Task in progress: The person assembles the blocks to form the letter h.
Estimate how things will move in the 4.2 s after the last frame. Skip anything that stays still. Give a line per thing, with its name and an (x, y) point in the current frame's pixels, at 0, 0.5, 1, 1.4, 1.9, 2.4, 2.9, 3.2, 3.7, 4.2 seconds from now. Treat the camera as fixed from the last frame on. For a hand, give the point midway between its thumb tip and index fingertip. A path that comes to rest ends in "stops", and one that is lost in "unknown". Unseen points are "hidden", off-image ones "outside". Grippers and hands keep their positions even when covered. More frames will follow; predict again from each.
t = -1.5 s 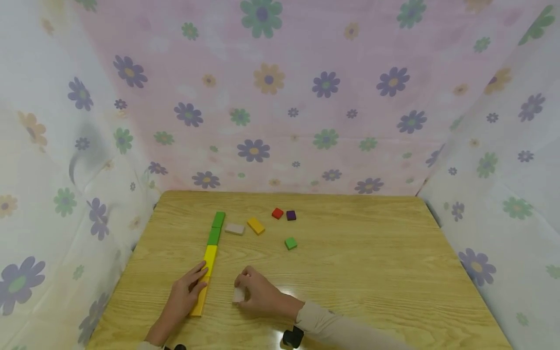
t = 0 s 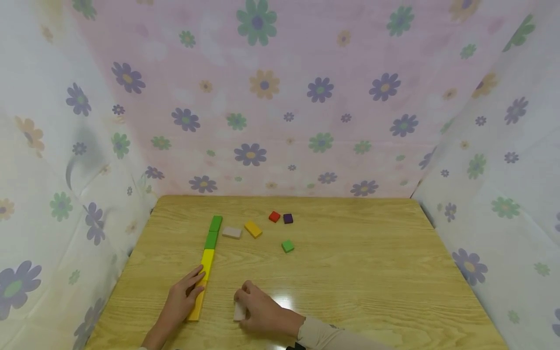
plain wooden rectangular block: (232, 232) (232, 232) (232, 232) (232, 232) (232, 232) (232, 232) (228, 234) (231, 235) (238, 237) (245, 237)
right hand: (241, 315) (240, 297) (240, 274) (234, 265) (233, 249) (235, 238) (234, 240) (237, 239) (244, 239) (249, 240)

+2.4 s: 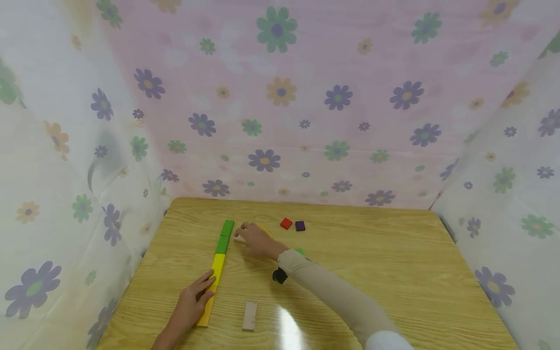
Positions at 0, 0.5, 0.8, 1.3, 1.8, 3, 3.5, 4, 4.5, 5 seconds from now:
plain wooden rectangular block: (240, 238) (240, 239) (242, 240) (250, 243) (257, 243) (257, 269) (256, 276) (254, 284) (253, 289) (251, 294)
right hand: (246, 243) (245, 245) (248, 244) (255, 245) (260, 246) (259, 273) (259, 279) (257, 287) (254, 293) (252, 296)

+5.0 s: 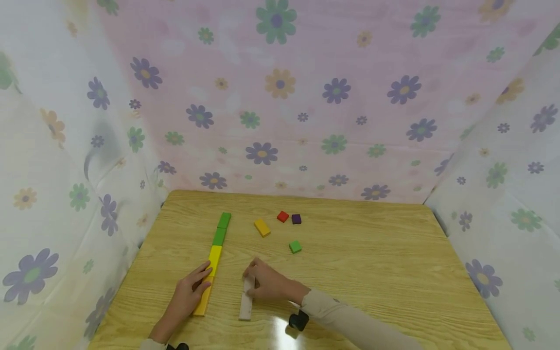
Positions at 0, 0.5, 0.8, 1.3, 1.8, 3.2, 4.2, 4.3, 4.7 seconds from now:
right hand: (248, 287) (244, 294) (245, 293) (247, 293) (248, 287) (256, 249) (265, 230) (267, 230) (269, 233)

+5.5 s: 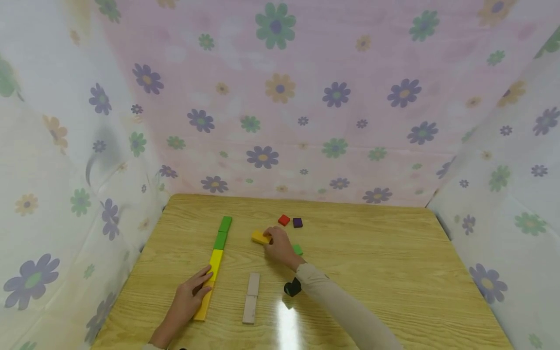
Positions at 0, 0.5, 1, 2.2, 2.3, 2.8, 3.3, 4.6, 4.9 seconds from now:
orange-yellow rectangular block: (261, 238) (255, 243) (247, 247) (232, 256) stops
right hand: (269, 241) (263, 245) (255, 249) (240, 259) (240, 259) (239, 259) (239, 259) (247, 252) (254, 248)

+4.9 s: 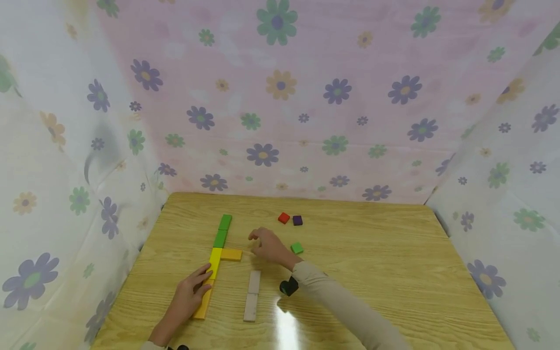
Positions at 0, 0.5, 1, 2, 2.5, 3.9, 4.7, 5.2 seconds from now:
small green square block: (297, 248) (297, 248) (297, 248) (298, 249) (291, 248) (265, 253) (254, 255) (250, 255)
right hand: (254, 246) (267, 243) (280, 243) (299, 252) (293, 251) (266, 256) (256, 258) (251, 259)

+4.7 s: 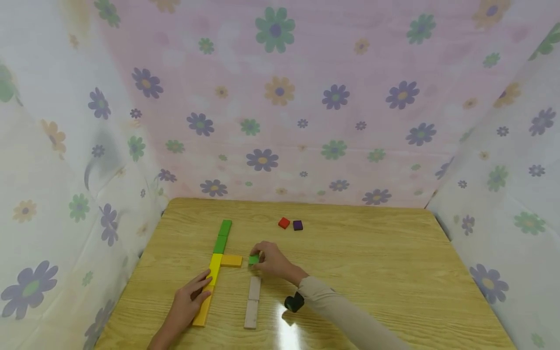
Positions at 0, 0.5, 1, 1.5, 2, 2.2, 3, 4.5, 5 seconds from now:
right hand: (256, 263) (251, 264) (248, 265) (248, 264) (250, 261) (253, 256) (267, 236) (287, 227) (287, 230)

